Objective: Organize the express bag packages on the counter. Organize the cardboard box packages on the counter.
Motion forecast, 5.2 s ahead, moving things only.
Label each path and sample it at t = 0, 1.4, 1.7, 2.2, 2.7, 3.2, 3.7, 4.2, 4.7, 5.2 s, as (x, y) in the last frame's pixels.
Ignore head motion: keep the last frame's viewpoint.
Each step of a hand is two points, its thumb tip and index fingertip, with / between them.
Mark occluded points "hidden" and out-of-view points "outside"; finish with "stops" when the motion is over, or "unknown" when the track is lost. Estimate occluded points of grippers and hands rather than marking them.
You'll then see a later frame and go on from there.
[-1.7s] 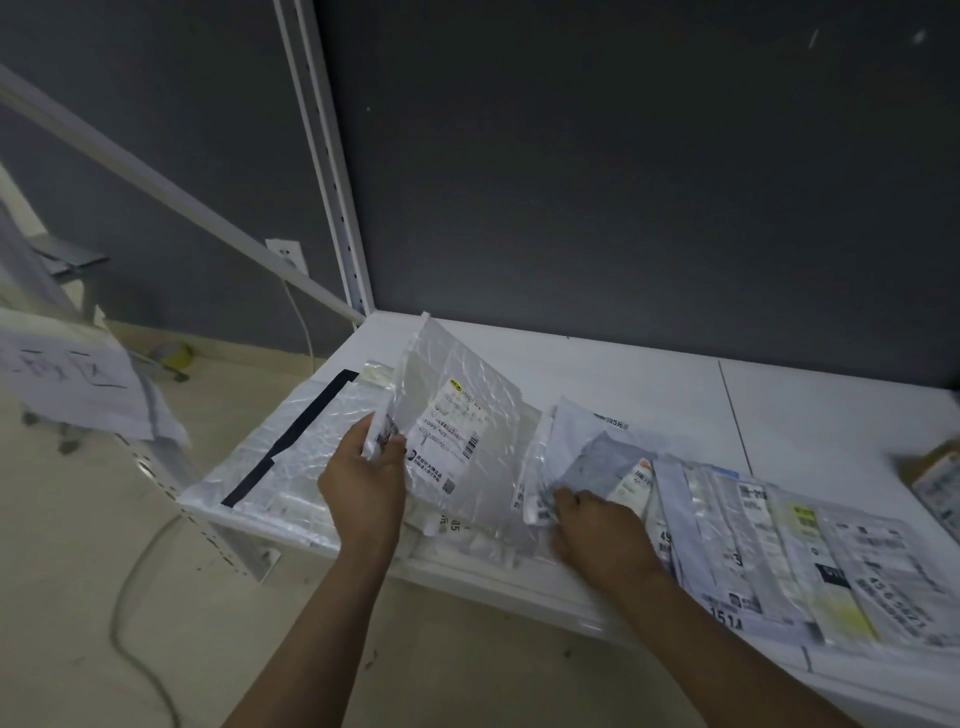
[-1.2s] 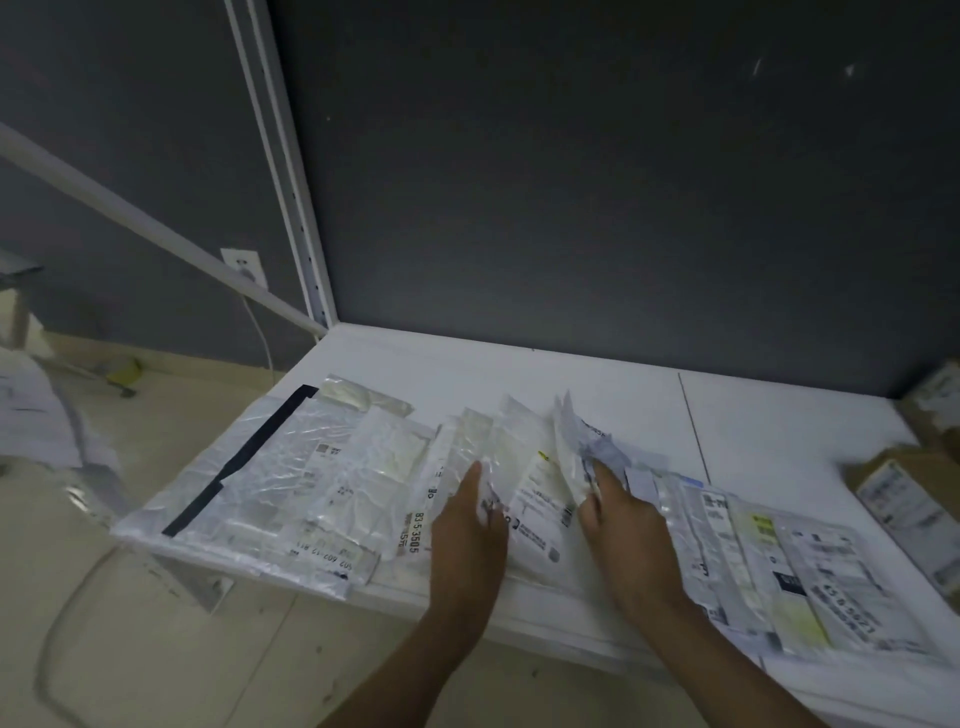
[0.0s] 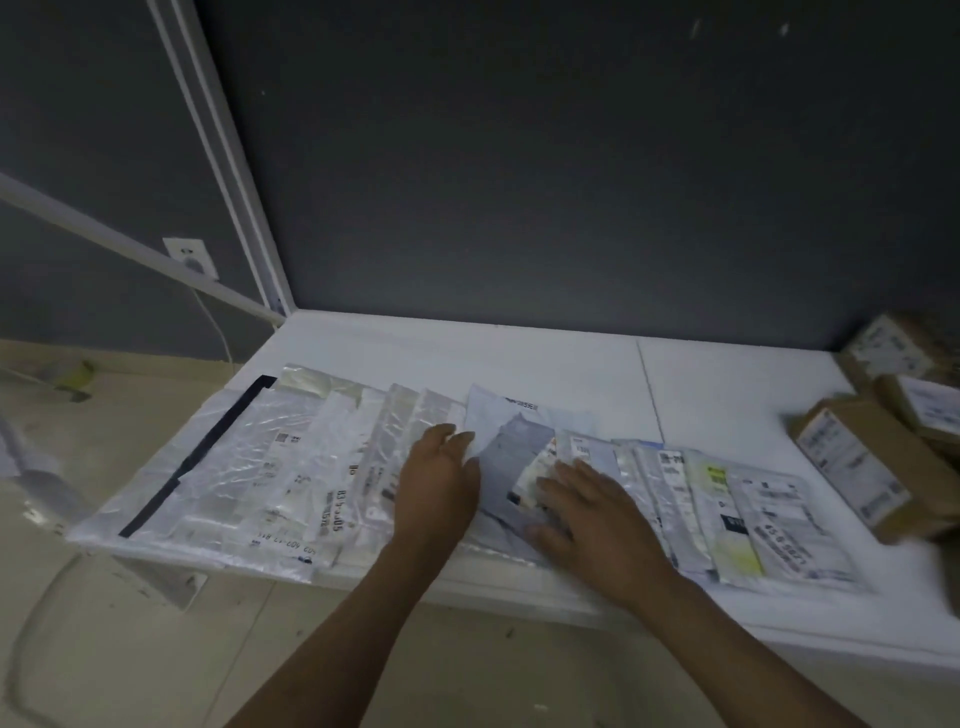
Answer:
gray-blue plastic mailer: (513, 468) (508, 463) (497, 459) (489, 470) stops
overlapping white labeled mailers: (713, 518) (656, 500) (632, 497) stops
narrow brown cardboard box: (873, 468) (873, 468) (873, 468) (873, 468) (891, 459) (870, 457) (840, 486) (866, 513) (927, 538) (954, 551)
left hand: (465, 458)/(460, 442) (566, 486)/(531, 453) (559, 524)/(536, 464) (675, 455)/(674, 428) outside outside/(923, 453) (884, 555)/(819, 473) (852, 573)/(864, 524) (911, 559)/(847, 496) outside
right hand: (525, 527)/(540, 494) (642, 551)/(658, 494) (625, 555)/(634, 494) (817, 493)/(840, 471) outside outside (934, 567)/(904, 496) (883, 568)/(850, 494) outside/(955, 514) outside

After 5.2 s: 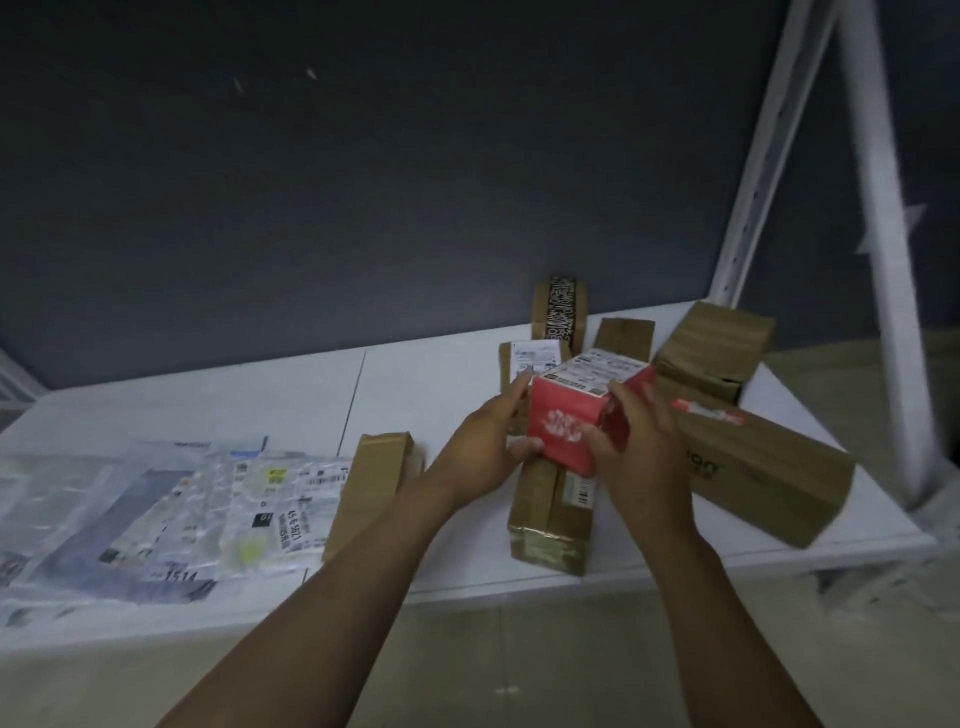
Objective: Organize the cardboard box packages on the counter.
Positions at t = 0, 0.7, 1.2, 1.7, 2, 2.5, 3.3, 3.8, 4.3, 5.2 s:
red box with shipping label: (588, 408) (450, 419) (424, 513) (419, 452) (438, 494) (431, 512) (427, 520) stops
plain taped brown box: (552, 518) (552, 518) (552, 518) (552, 518) (552, 518) (552, 518) (554, 490) (462, 434) (435, 450) (482, 450)
left hand: (551, 440)/(536, 368) (448, 453)/(431, 404) (377, 554)/(406, 450) (380, 448)/(363, 421) (391, 456)/(406, 425) (411, 543)/(407, 468) (417, 559)/(417, 489) (407, 436)/(391, 393) (418, 455)/(366, 404) (451, 472)/(433, 422)
right hand: (588, 426)/(610, 380) (465, 442)/(501, 397) (452, 493)/(463, 411) (463, 450)/(463, 432) (422, 525)/(467, 433) (445, 548)/(443, 480) (498, 511)/(557, 465) (496, 447)/(497, 411) (487, 459)/(466, 432) (527, 435)/(511, 438)

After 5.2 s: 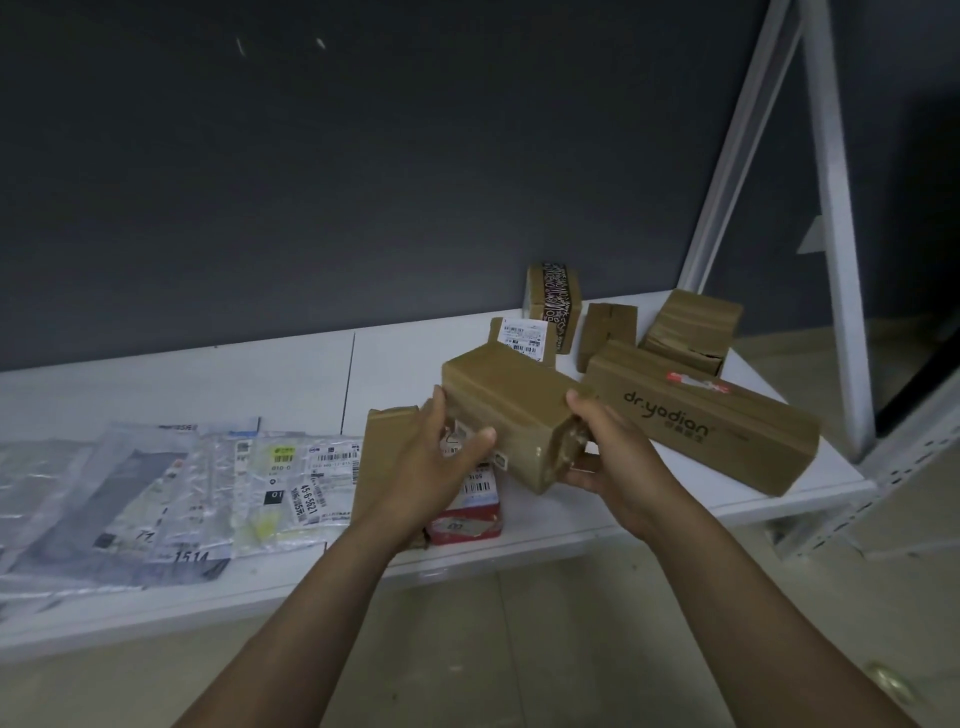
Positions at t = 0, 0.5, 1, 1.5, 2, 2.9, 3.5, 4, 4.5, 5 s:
plain taped brown box: (513, 414) (546, 448) (524, 465) (529, 472) (533, 482) stops
moody printed cardboard box: (522, 339) (522, 339) (522, 339) (522, 339) (538, 351) (630, 339) (585, 355) (547, 390) (540, 376) (590, 342)
left hand: (500, 430)/(474, 387) (470, 514)/(457, 443) (418, 532)/(449, 453) (489, 489)/(468, 428) (559, 374)/(523, 344) (595, 353)/(587, 327) (603, 416)/(528, 309) (513, 441)/(490, 326) (523, 395)/(468, 327) (536, 393)/(520, 337)
right hand: (568, 394)/(549, 399) (578, 431)/(570, 435) (522, 516)/(528, 453) (545, 470)/(548, 436) (630, 412)/(631, 396) (676, 337)/(646, 331) (580, 384)/(620, 298) (580, 437)/(579, 306) (558, 410)/(583, 344) (638, 339)/(583, 360)

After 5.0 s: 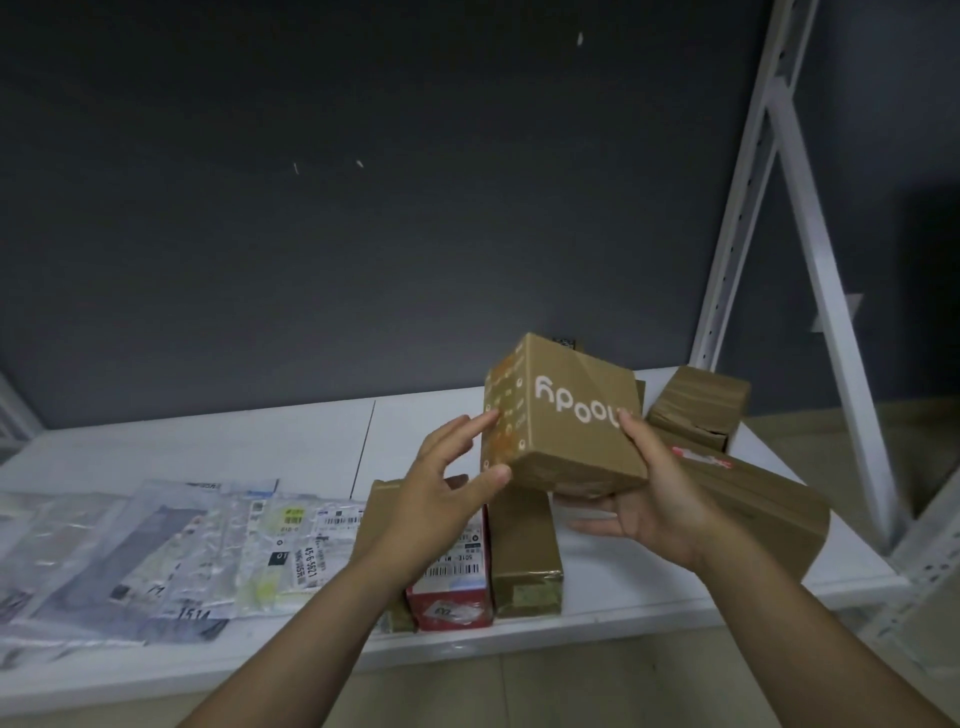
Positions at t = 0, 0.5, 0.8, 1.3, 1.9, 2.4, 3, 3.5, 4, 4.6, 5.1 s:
moody printed cardboard box: (564, 416) (539, 458) (561, 454) (602, 530) (584, 528) (607, 540) stops
long dr.yadian cardboard box: (738, 498) (738, 498) (738, 498) (738, 498) (738, 498) (698, 485) (720, 411) (699, 431) (669, 490) (652, 494) (636, 491)
left hand: (509, 463)/(500, 410) (469, 441)/(477, 423) (549, 480)/(513, 411) (571, 570)/(570, 483) (544, 593)/(554, 494) (624, 513)/(613, 466) (699, 479)/(681, 395) (730, 504)/(686, 403) (636, 519)/(623, 455) (624, 522)/(603, 456) (612, 523)/(576, 456)
right hand: (614, 414)/(567, 433) (564, 459)/(585, 389) (583, 457)/(583, 406) (618, 554)/(616, 520) (598, 565)/(588, 530) (732, 509)/(748, 462) (751, 439)/(742, 437) (758, 449)/(728, 438) (711, 532)/(695, 480) (705, 533)/(681, 486) (657, 538)/(650, 479)

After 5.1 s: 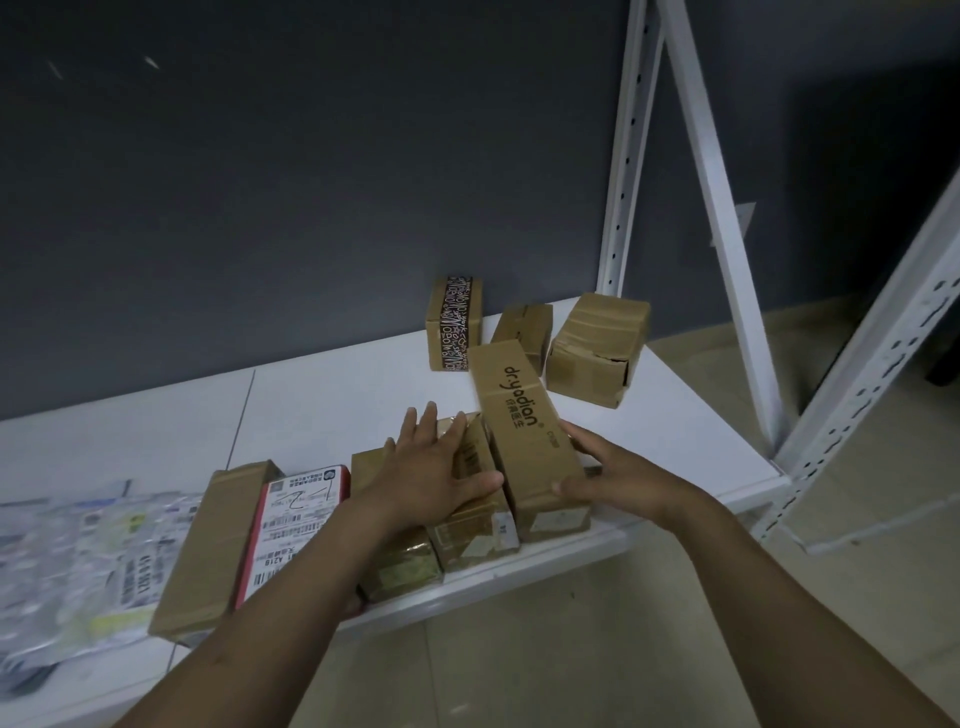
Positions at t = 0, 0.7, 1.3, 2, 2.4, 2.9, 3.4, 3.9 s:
long dr.yadian cardboard box: (528, 435) (530, 463) stops
creased brown cardboard box: (597, 348) (604, 340) (612, 326) (634, 374) (640, 338) (623, 398) (607, 379) (623, 395)
left hand: (499, 475)/(463, 406) (542, 421)/(528, 373) (597, 371)/(580, 317) (630, 361)/(592, 340) (636, 372)/(595, 334) (565, 351)/(526, 330) (560, 308)/(547, 332) (648, 403)/(614, 349)
right hand: (548, 483)/(542, 420) (597, 392)/(606, 361) (627, 387)/(622, 352) (676, 365)/(677, 363) (703, 374)/(730, 337) (706, 383)/(687, 380) (729, 354)/(689, 361) (662, 446)/(689, 399)

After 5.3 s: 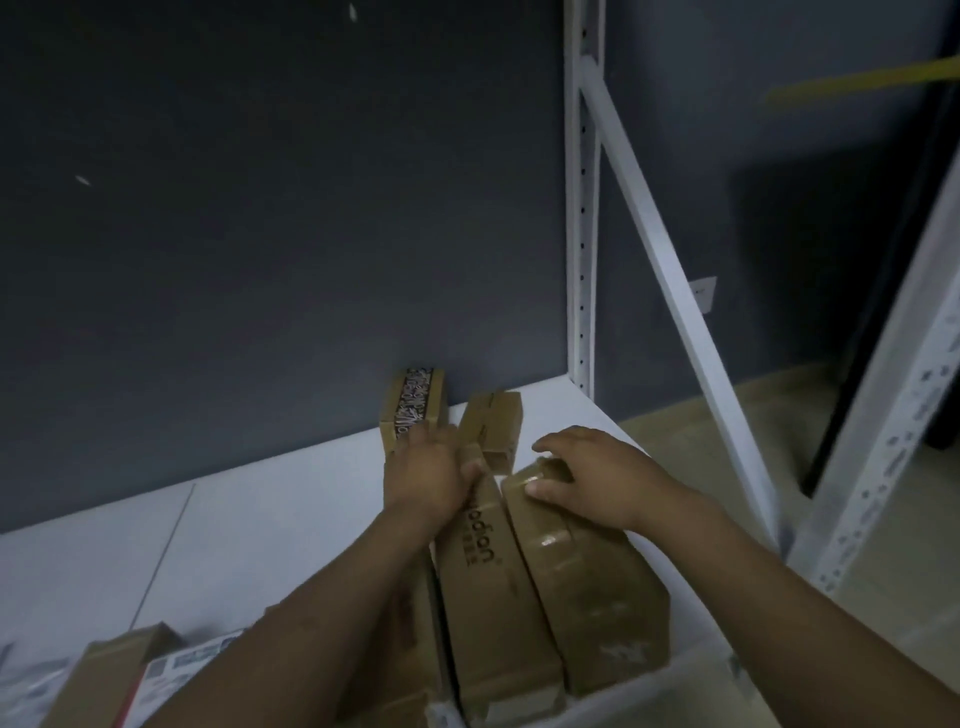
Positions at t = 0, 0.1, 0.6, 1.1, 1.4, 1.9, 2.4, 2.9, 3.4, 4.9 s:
Momo's Workshop box with patterned tape: (414, 408) (413, 403) (409, 403) (398, 351) (465, 384) (461, 446) (405, 468) (423, 468) (471, 449) (694, 464)
left hand: (481, 457)/(449, 427) (464, 437)/(428, 415) (427, 423)/(394, 409) (391, 388)/(345, 340) (369, 420)/(379, 401) (415, 508)/(324, 390) (275, 418)/(335, 450) (376, 446)/(355, 413) (441, 427)/(379, 372) (614, 541)/(581, 469)
right hand: (521, 480)/(526, 442) (504, 457)/(510, 423) (480, 448)/(499, 440) (426, 423)/(432, 379) (493, 405)/(545, 387) (511, 404)/(510, 428) (429, 576)/(456, 402) (450, 474)/(468, 423) (514, 403)/(491, 418) (714, 500)/(756, 425)

